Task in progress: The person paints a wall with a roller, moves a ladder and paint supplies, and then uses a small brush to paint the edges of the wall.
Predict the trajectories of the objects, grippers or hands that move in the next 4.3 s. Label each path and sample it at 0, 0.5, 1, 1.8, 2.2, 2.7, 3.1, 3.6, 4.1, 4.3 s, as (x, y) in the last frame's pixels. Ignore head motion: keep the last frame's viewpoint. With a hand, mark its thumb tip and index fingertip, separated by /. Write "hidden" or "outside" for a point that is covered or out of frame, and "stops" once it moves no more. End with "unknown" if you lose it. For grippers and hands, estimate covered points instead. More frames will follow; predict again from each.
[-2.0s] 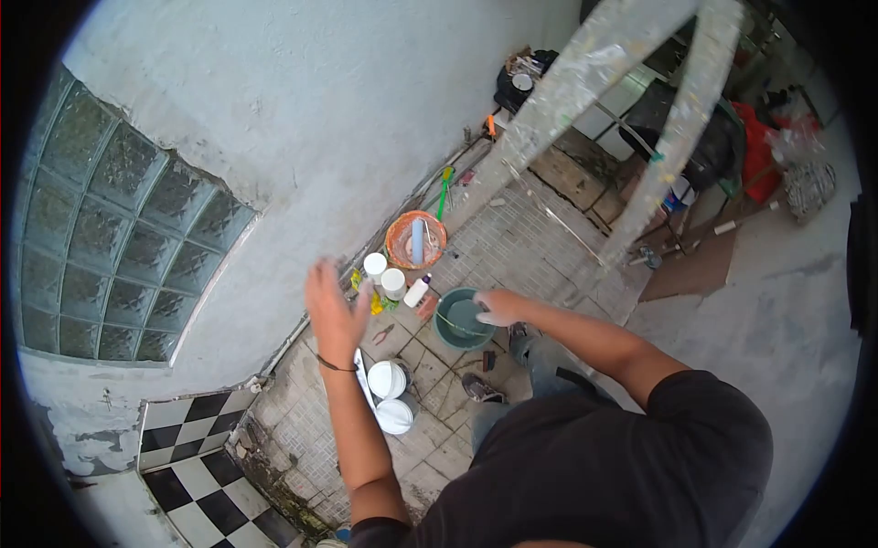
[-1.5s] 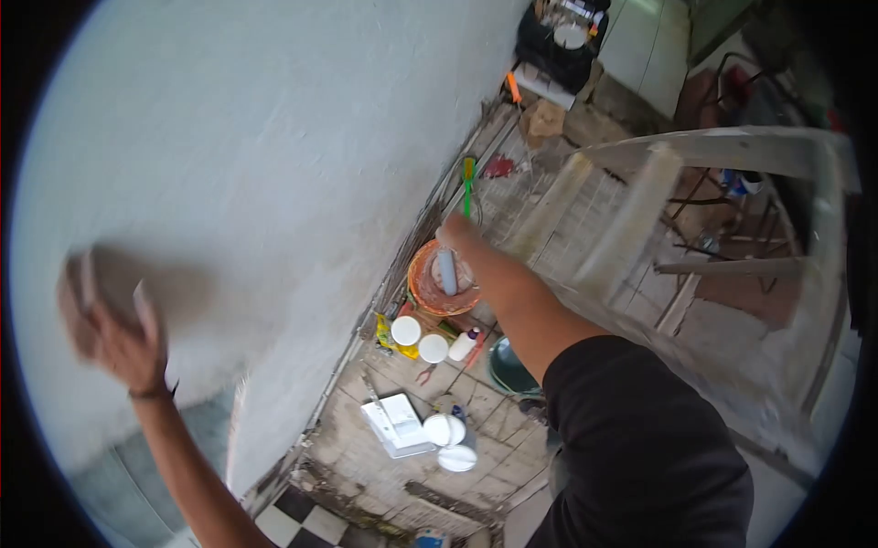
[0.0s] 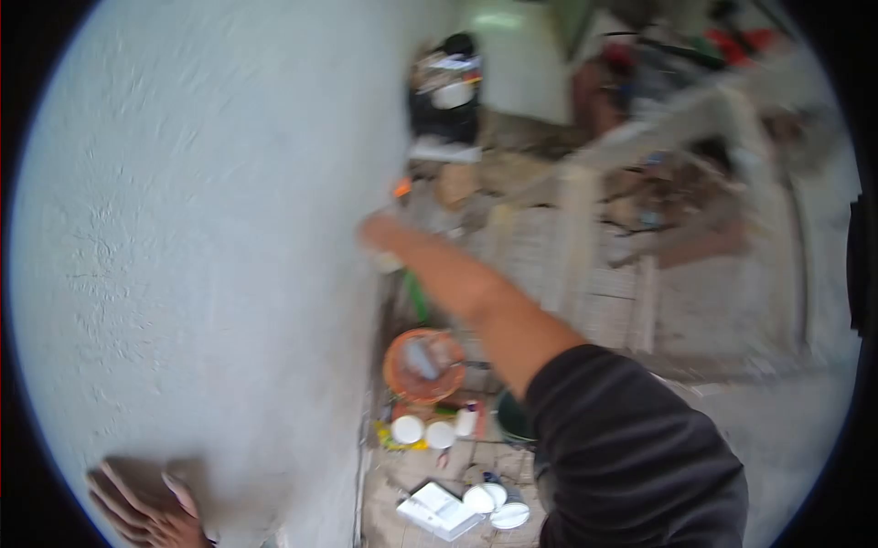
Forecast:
small white paint roller with long rod and orange handle: (386, 226) (521, 370) hidden (725, 510) outside hidden outside outside hidden hidden

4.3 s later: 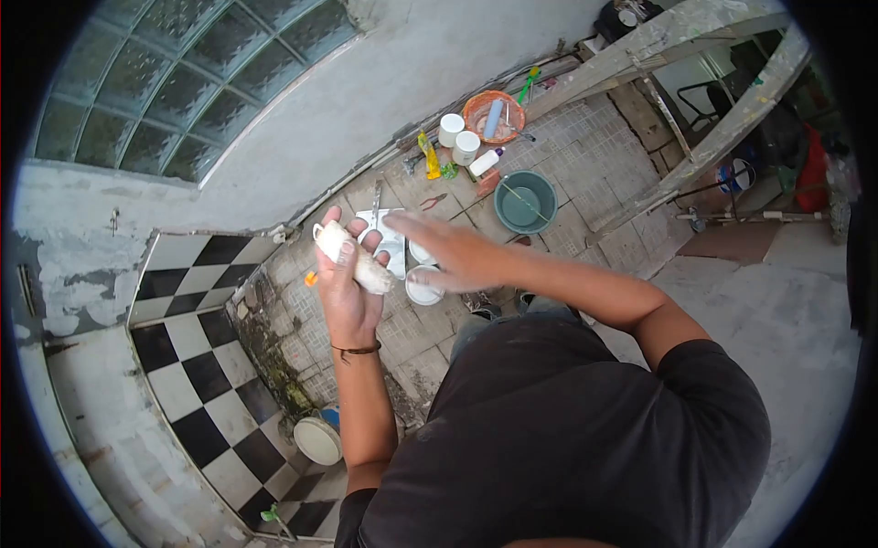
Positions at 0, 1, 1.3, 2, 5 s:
small white paint roller with long rod and orange handle: (340, 255) (431, 317) (409, 295) (406, 312) hidden
left hand: (333, 237)/(344, 219) (357, 361)/(329, 359) (449, 331)/(432, 327) (414, 299)/(415, 299) unknown
right hand: (418, 276)/(396, 213) (529, 270)/(529, 261) (505, 272)/(501, 261) (409, 268)/(408, 265) unknown

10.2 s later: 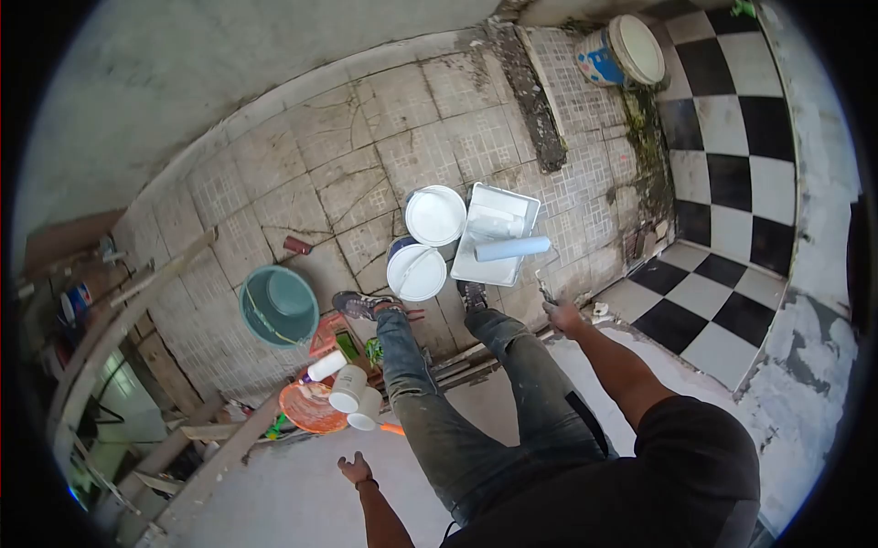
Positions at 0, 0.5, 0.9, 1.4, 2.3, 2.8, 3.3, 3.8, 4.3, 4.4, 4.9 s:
large light blue paint roller: (519, 253) (490, 283) (485, 274) (496, 219) (489, 229) (491, 217) (482, 275) (493, 218) (483, 283) (486, 271) (494, 210)
left hand: (359, 451)/(342, 456) (414, 372)/(397, 357) (419, 370)/(407, 353) (422, 367)/(410, 352) (422, 369)/(407, 354) stops
right hand: (540, 304)/(544, 313) (509, 321)/(516, 325) (503, 312)/(506, 319) (512, 261)/(513, 269) (507, 276)/(508, 284) (505, 262)/(507, 270) (505, 313)/(508, 319) (510, 263)/(512, 271) (507, 325)/(510, 331) (508, 312)/(511, 317) (510, 254)/(512, 262)

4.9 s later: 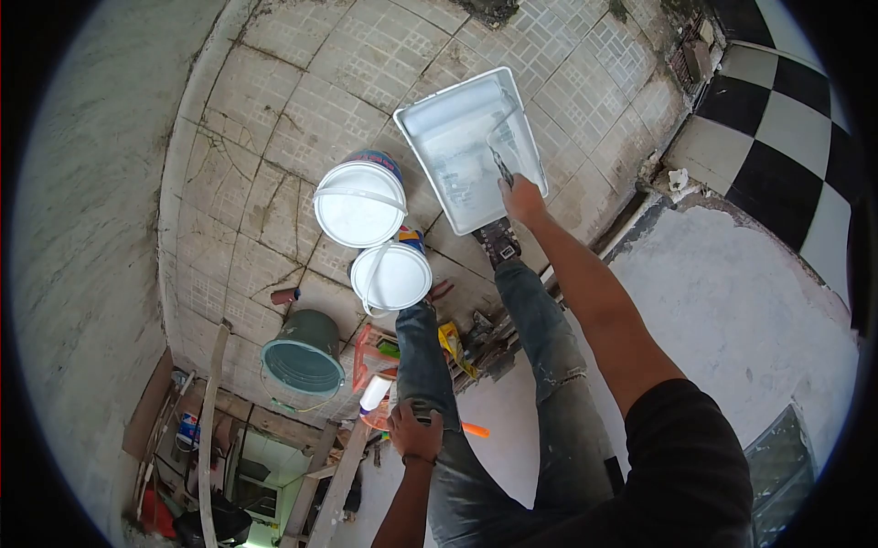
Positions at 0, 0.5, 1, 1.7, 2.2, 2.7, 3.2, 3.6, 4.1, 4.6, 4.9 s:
large light blue paint roller: (462, 114) (503, 208) (465, 136) (503, 215) (234, 298) (97, 482) (119, 458) (118, 449) (114, 427) (103, 442) (99, 470)
left hand: (433, 415)/(410, 403) (431, 415)/(408, 402) (426, 414)/(402, 402) (434, 415)/(407, 406) (329, 471)/(320, 448) (136, 494)/(143, 487) (146, 476)/(154, 471) (148, 470)/(156, 467) (138, 440)/(141, 439) (123, 452)/(127, 451) (117, 478)/(121, 476)
right hand: (500, 180)/(513, 187) (541, 275)/(551, 277) (516, 202)/(528, 206) (562, 281)/(562, 266) (417, 424)/(433, 420) (175, 541)/(155, 526) (80, 405)/(75, 378) (49, 355)/(45, 325) (93, 396)/(89, 372) (92, 406)/(87, 383) (89, 407)/(84, 383)

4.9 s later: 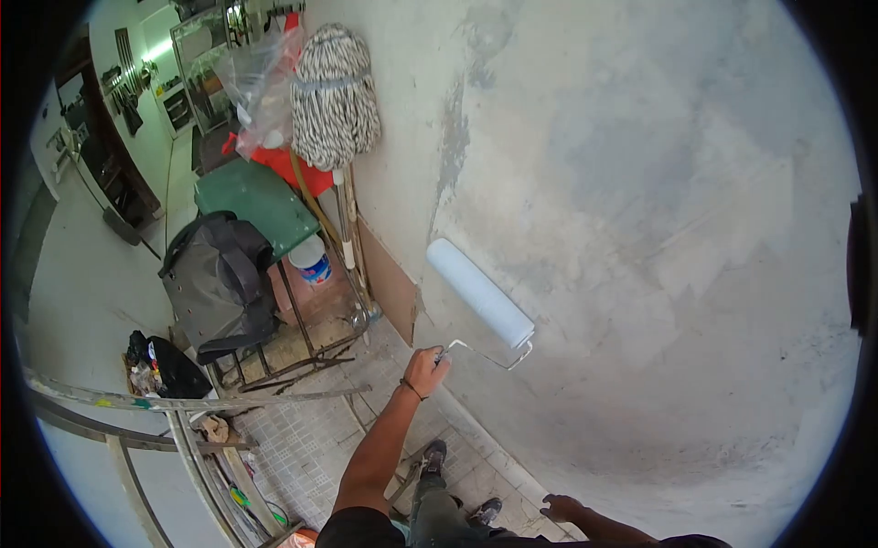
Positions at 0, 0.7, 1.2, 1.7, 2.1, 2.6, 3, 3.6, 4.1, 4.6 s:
large light blue paint roller: (479, 299) (525, 136) hidden (525, 103) (543, 27) (497, 175) (465, 258) (506, 158) (464, 289) (446, 333)
left hand: (449, 356)/(441, 361) (472, 253)/(458, 277) outside/(514, 25) (490, 213)/(477, 236) (492, 156)/(469, 185) (462, 260)/(448, 277) (430, 315)/(424, 322) (461, 254)/(448, 272) (433, 334)/(430, 339) (415, 369)/(411, 371)
right hand: (540, 511)/(545, 500) (539, 491)/(544, 479) (543, 486)/(548, 473) (543, 497)/(549, 485) (538, 489)/(546, 477) (536, 498)/(544, 487) (538, 495)/(546, 484) (533, 483)/(540, 472) (532, 501)/(539, 491) (521, 501)/(527, 493)

